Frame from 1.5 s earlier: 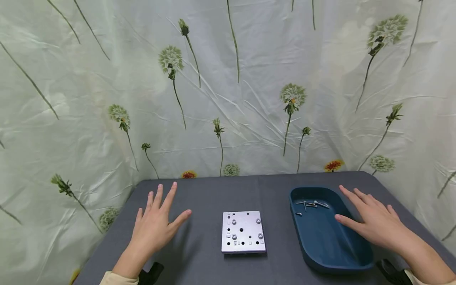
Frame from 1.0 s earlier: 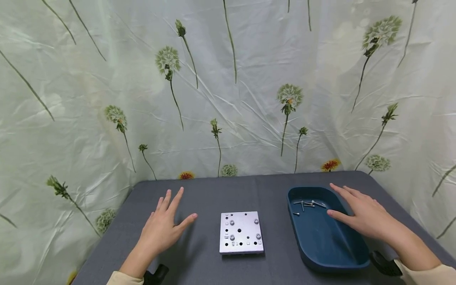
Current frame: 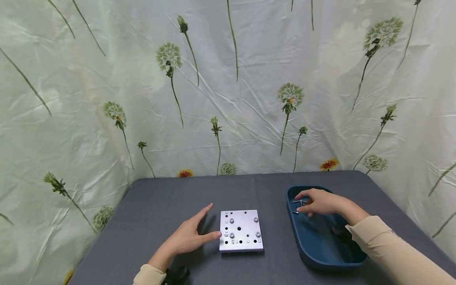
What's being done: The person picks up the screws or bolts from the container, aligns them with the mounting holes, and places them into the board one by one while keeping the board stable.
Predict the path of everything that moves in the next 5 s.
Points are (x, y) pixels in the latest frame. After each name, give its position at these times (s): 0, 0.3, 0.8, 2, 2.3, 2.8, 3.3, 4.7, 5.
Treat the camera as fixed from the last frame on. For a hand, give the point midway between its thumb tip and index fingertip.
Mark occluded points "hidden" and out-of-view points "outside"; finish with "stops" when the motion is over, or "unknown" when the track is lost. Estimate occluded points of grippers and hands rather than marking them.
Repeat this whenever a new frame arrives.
short silver screw: (295, 212) (295, 212) (295, 212) (295, 213) (296, 213) (296, 213) (301, 204) (284, 188) (278, 189)
left hand: (214, 220) (219, 227) (220, 232) unknown
right hand: (296, 207) (294, 211) (295, 216) (298, 216) (299, 217) (299, 217) (302, 204) (284, 188) (278, 187)

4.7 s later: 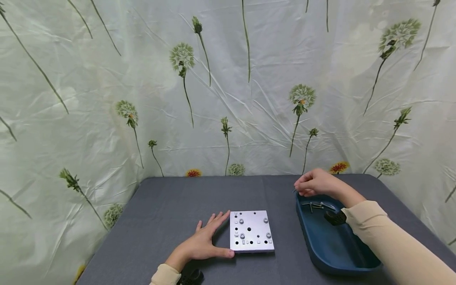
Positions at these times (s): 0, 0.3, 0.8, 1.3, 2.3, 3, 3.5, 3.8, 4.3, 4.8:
short silver screw: (295, 190) (288, 190) (278, 192) (267, 195) (252, 202) (242, 212) stops
right hand: (295, 189) (289, 189) (276, 190) (266, 193) (251, 200) (240, 208) (238, 208) stops

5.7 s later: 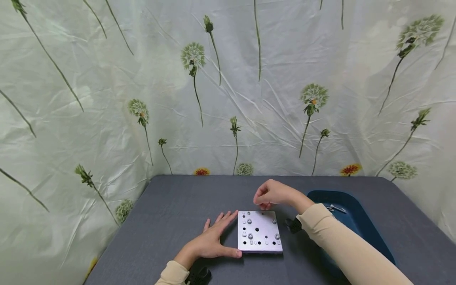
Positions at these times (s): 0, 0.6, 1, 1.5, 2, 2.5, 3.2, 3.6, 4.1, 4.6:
right hand: (253, 205) (281, 194) (293, 190) (303, 190) (314, 193) (321, 199) (330, 213) (331, 213) (331, 217) (330, 219)

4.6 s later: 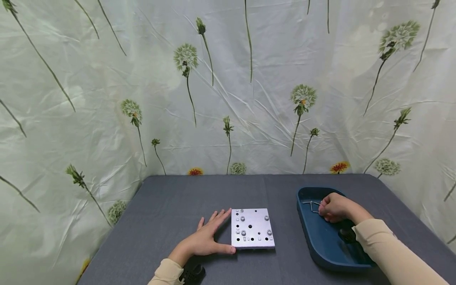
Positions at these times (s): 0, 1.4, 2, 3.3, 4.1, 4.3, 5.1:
longer silver screw: (317, 211) (319, 209) (317, 207) (313, 195) (299, 189) (293, 189) (274, 195)
right hand: (320, 214) (323, 212) (322, 206) (317, 194) (299, 187) (293, 187) (272, 191)

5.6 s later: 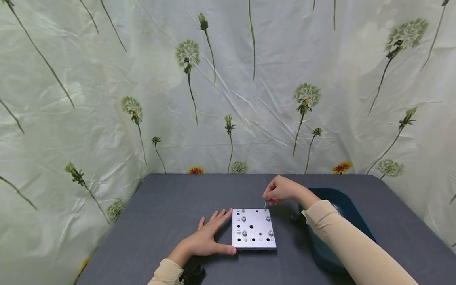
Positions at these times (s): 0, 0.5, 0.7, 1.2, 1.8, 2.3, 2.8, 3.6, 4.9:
longer silver screw: (265, 205) (263, 206) (261, 206) (258, 207) stops
right hand: (263, 200) (260, 203) (259, 204) (255, 204) (254, 204) (254, 205) (254, 205) (256, 204) (289, 193)

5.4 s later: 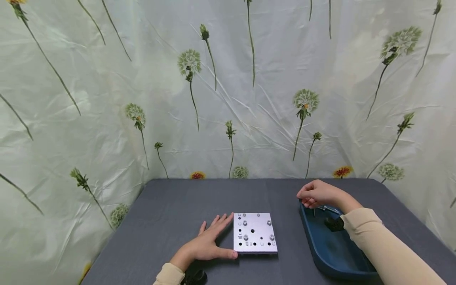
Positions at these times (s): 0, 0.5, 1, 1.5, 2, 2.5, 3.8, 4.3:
right hand: (296, 199) (305, 200) (314, 202) (317, 209) (317, 212) stops

